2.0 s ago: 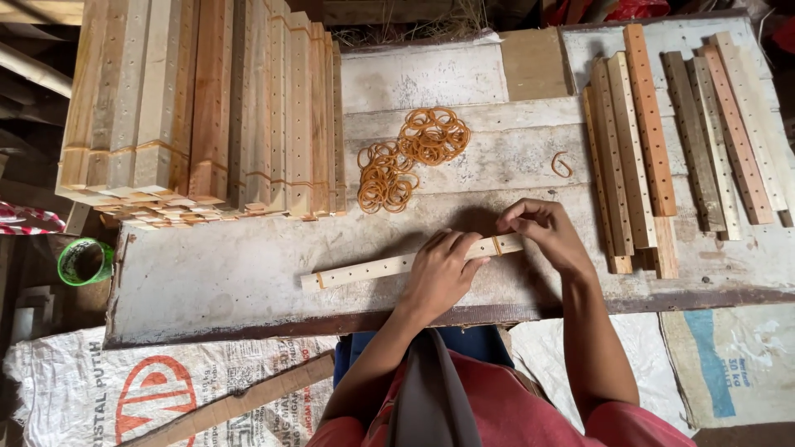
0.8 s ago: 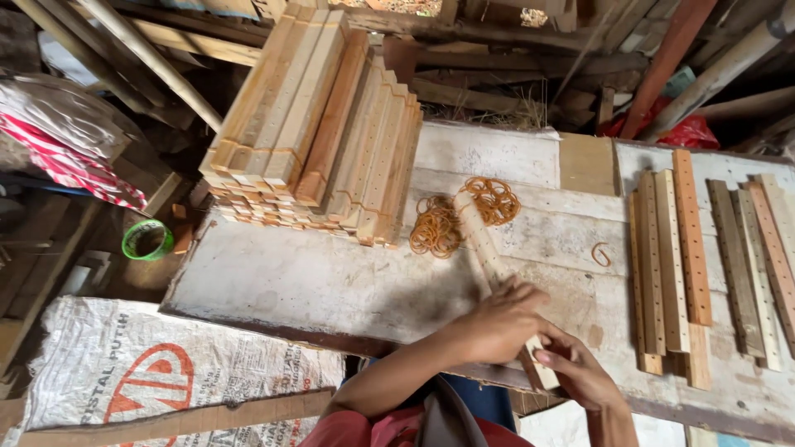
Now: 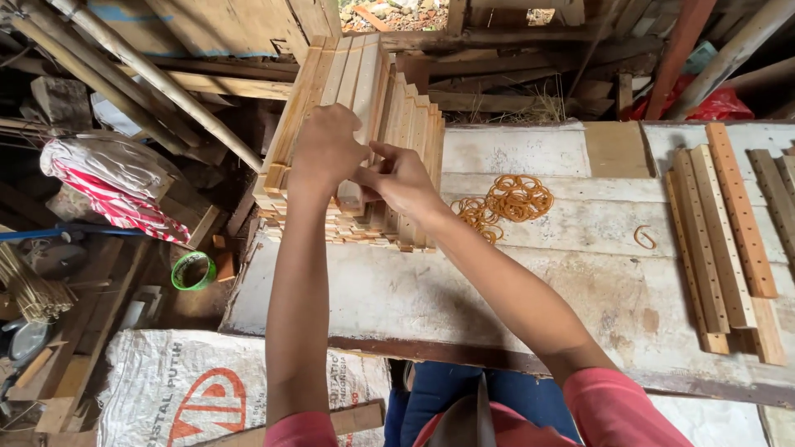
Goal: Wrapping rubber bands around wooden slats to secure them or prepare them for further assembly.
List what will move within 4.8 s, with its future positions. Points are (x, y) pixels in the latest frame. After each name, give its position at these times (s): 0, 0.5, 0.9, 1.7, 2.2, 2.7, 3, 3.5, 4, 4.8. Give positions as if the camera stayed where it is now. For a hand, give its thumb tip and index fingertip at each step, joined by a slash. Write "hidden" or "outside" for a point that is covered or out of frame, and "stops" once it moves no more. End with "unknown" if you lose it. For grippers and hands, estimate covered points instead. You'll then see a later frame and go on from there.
brown wooden slat: (697, 242) (697, 242) (697, 242) (697, 239) (574, 247) (570, 233) (570, 233) (570, 233) (560, 238) (536, 262)
orange slat with holes: (740, 209) (740, 209) (740, 209) (740, 209) (740, 209) (740, 209) (733, 199) (625, 200) (568, 224) (546, 268)
left hand: (363, 150)/(353, 128) (350, 152)/(355, 129) (492, 256)/(497, 240) (683, 305)/(670, 281) (583, 301)/(569, 274) (675, 288)/(675, 254) (741, 270)/(748, 247) (633, 269)/(623, 249) (583, 286)/(561, 260) (488, 301)/(492, 284)
right hand: (348, 173)/(372, 149) (349, 175)/(366, 149) (477, 278)/(475, 261) (686, 309)/(697, 293) (584, 315)/(589, 296) (724, 281)/(757, 276) (736, 273)/(758, 258) (623, 285)/(635, 276) (570, 308)/(588, 295) (609, 283)/(611, 264)

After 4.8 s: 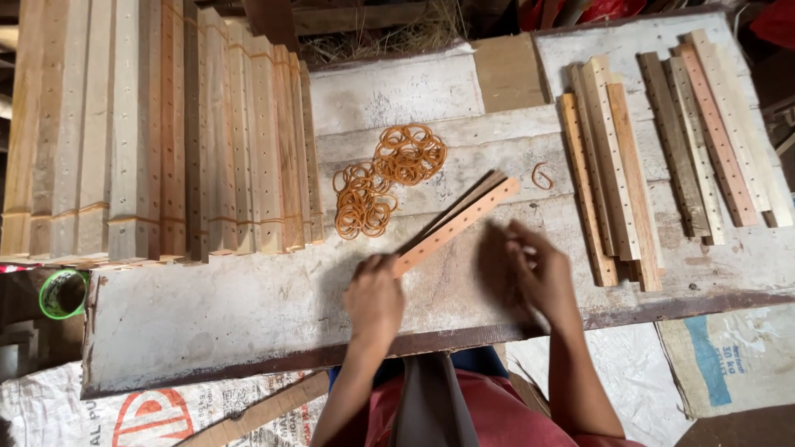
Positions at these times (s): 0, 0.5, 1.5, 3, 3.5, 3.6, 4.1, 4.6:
brown wooden slat: (437, 223) (396, 258) (394, 264) hidden hidden hidden hidden hidden
orange slat with holes: (447, 231) (396, 272) (397, 267) (380, 264) (386, 266) stops
orange rubber band: hidden hidden hidden hidden (407, 178) (426, 181) (468, 179) (484, 179)
left hand: (391, 282)/(394, 259) (430, 272)/(419, 240) (434, 258)/(426, 242) (457, 255)/(457, 258) (466, 241)/(466, 237) (472, 246)/(464, 238) (472, 250)/(466, 231) (473, 251)/(466, 232)
right hand: (508, 244)/(509, 219) (506, 236)/(486, 200) (488, 224)/(483, 201) (388, 221)/(385, 221) (415, 184)/(407, 173) (430, 179)/(419, 167) (482, 185)/(472, 162) (482, 165)/(480, 168)

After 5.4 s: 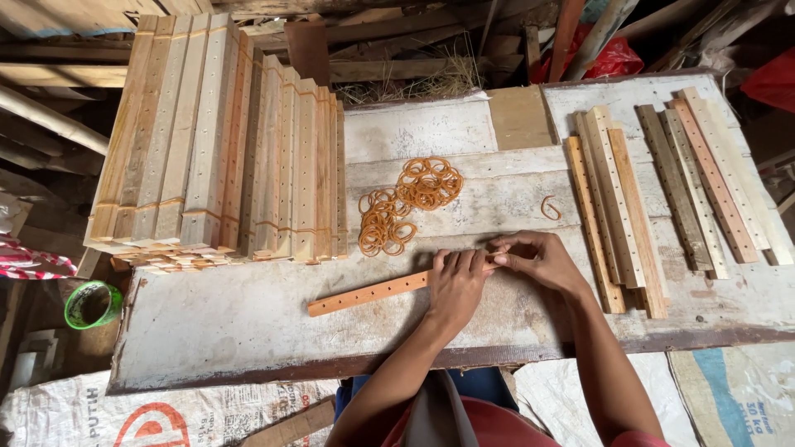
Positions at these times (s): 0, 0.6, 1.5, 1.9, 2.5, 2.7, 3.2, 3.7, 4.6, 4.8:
orange slat with holes: (406, 283) (406, 284) (411, 283) (416, 284) (415, 279) (410, 269) (408, 277) (414, 299) (451, 334) (497, 302)
orange rubber band: (494, 255) (497, 255) (492, 259) (493, 265) (483, 261) (478, 260) (487, 252) (494, 292) (525, 355) (546, 377)
left hand: (491, 274)/(482, 256) (487, 272)/(481, 251) (485, 274)/(473, 256) (487, 274)/(477, 258) (482, 265)/(475, 254) (476, 251)/(468, 237) (479, 266)/(465, 248) (493, 301)/(483, 284) (520, 366)/(527, 364) (530, 378)/(547, 369)
right hand: (493, 260)/(493, 246) (490, 268)/(489, 249) (499, 266)/(494, 246) (488, 275)/(484, 262) (477, 270)/(489, 224) (481, 302)/(494, 296) (530, 275)/(508, 257) (491, 274)/(489, 272) (532, 309)/(522, 341) (527, 300)/(523, 316)

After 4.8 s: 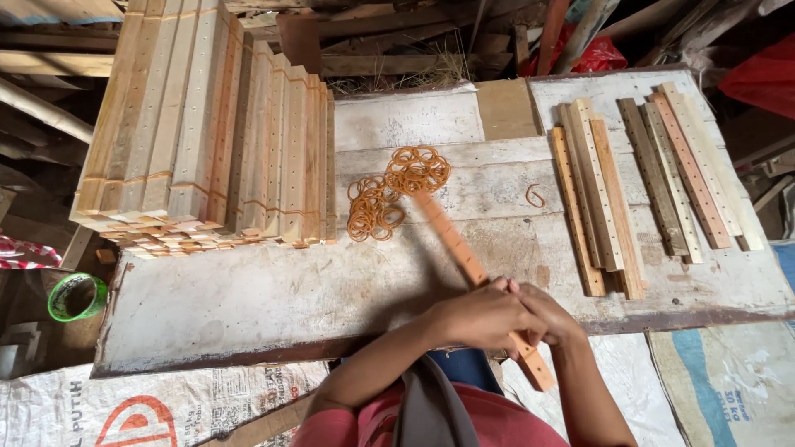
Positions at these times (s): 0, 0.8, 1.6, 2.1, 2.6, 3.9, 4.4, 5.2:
orange slat with holes: (482, 286) (433, 248) (392, 267) (396, 269) (393, 266) (391, 269) (391, 277) (443, 243)
orange rubber band: (528, 356) (351, 274) (325, 286) (327, 288) (322, 285) (313, 295) (314, 298) (367, 282)
orange rubber band: hidden hidden hidden (419, 194) (433, 183) (466, 245) (465, 257) (510, 209)
left hand: (512, 356)/(528, 346) (394, 275)/(399, 248) (460, 268)/(456, 249) (457, 266)/(449, 251) (453, 260)/(445, 244) (454, 254)/(443, 238) (457, 267)/(449, 251) (419, 267)/(419, 247)
right hand: (512, 285)/(508, 301) (501, 220)/(508, 211) (486, 233)/(482, 226) (424, 207)/(418, 201) (437, 190)/(434, 177) (507, 237)/(482, 227) (471, 271)/(459, 246) (530, 211)/(530, 207)

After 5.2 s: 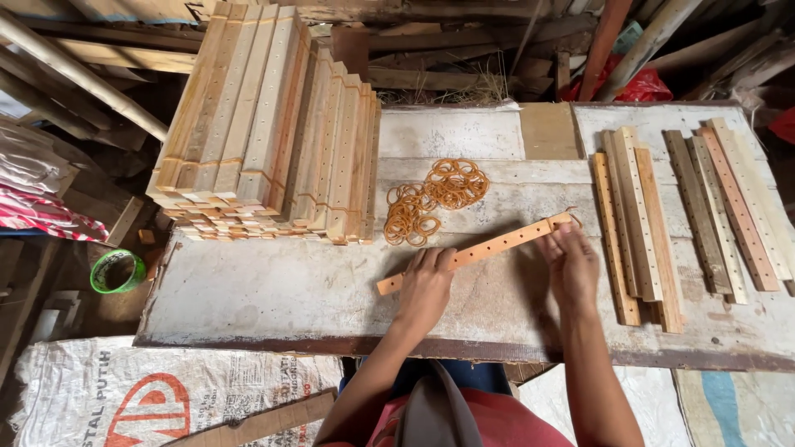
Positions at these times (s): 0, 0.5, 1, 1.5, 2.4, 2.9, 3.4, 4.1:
orange slat with holes: (476, 252) (464, 201) (392, 174) (393, 175) (387, 170) stops
pale wooden slat: (620, 211) (620, 211) (620, 211) (620, 211) (620, 211) (626, 212) (581, 224) (579, 232)
tan wooden slat: (658, 238) (658, 238) (658, 238) (658, 238) (658, 238) (658, 238) (658, 238) (605, 220)
pile of orange rubber bands: (411, 215) (411, 215) (412, 217) (472, 187) (478, 192) stops
orange rubber band: (399, 282) hidden hidden hidden (383, 218) stops
orange rubber band: (549, 225) (486, 158) (401, 126) (390, 121) (394, 111) hidden hidden hidden
left hand: (450, 273)/(452, 253) (438, 264)/(438, 231) (390, 200)/(393, 193) (395, 201)/(396, 198) (499, 255)/(515, 202) (626, 279)/(629, 252) (575, 262)/(563, 243) (575, 246)/(560, 241)
right hand: (567, 229)/(567, 226) (445, 241)/(453, 218) (401, 213)/(400, 201) (434, 204)/(439, 192) (509, 233)/(502, 222) (638, 269)/(653, 260) (601, 283)/(613, 268) (579, 261)/(592, 254)

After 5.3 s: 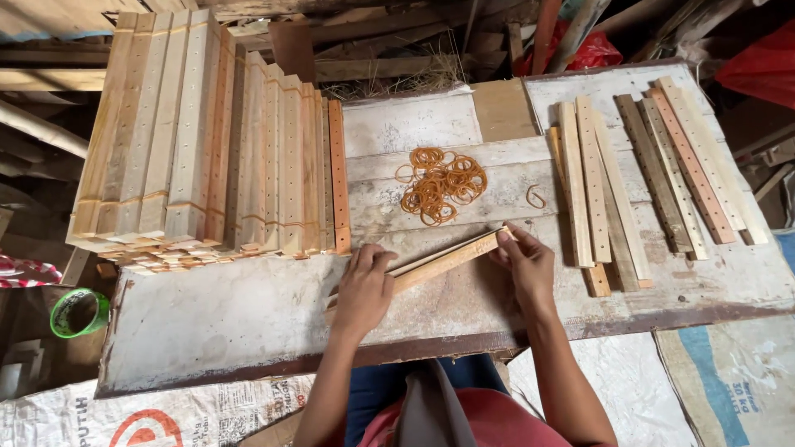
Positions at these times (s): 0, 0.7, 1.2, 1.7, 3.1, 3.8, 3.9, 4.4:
pale wooden slat: (412, 264) (403, 275) (403, 277) (397, 277) hidden hidden hidden hidden
tan wooden slat: (422, 271) (410, 280) (408, 279) (403, 281) (396, 273) (402, 297) (403, 300) (466, 321)
orange rubber band: hidden hidden hidden (470, 189) (482, 259) (480, 278) (479, 280) (550, 349)
left hand: (386, 277)/(394, 260) (459, 281)/(463, 258) (477, 277)/(467, 250) (470, 267)/(456, 249) (457, 249)/(441, 229) (473, 291)/(462, 272) (474, 294)/(461, 277) (537, 361)/(534, 339)
right hand: (500, 232)/(505, 225) (507, 242)/(499, 242) (506, 245)/(500, 244) (471, 193)/(472, 184) (525, 293)/(519, 327) (489, 284)/(479, 257) (487, 298)/(471, 275) (495, 293)/(497, 317)

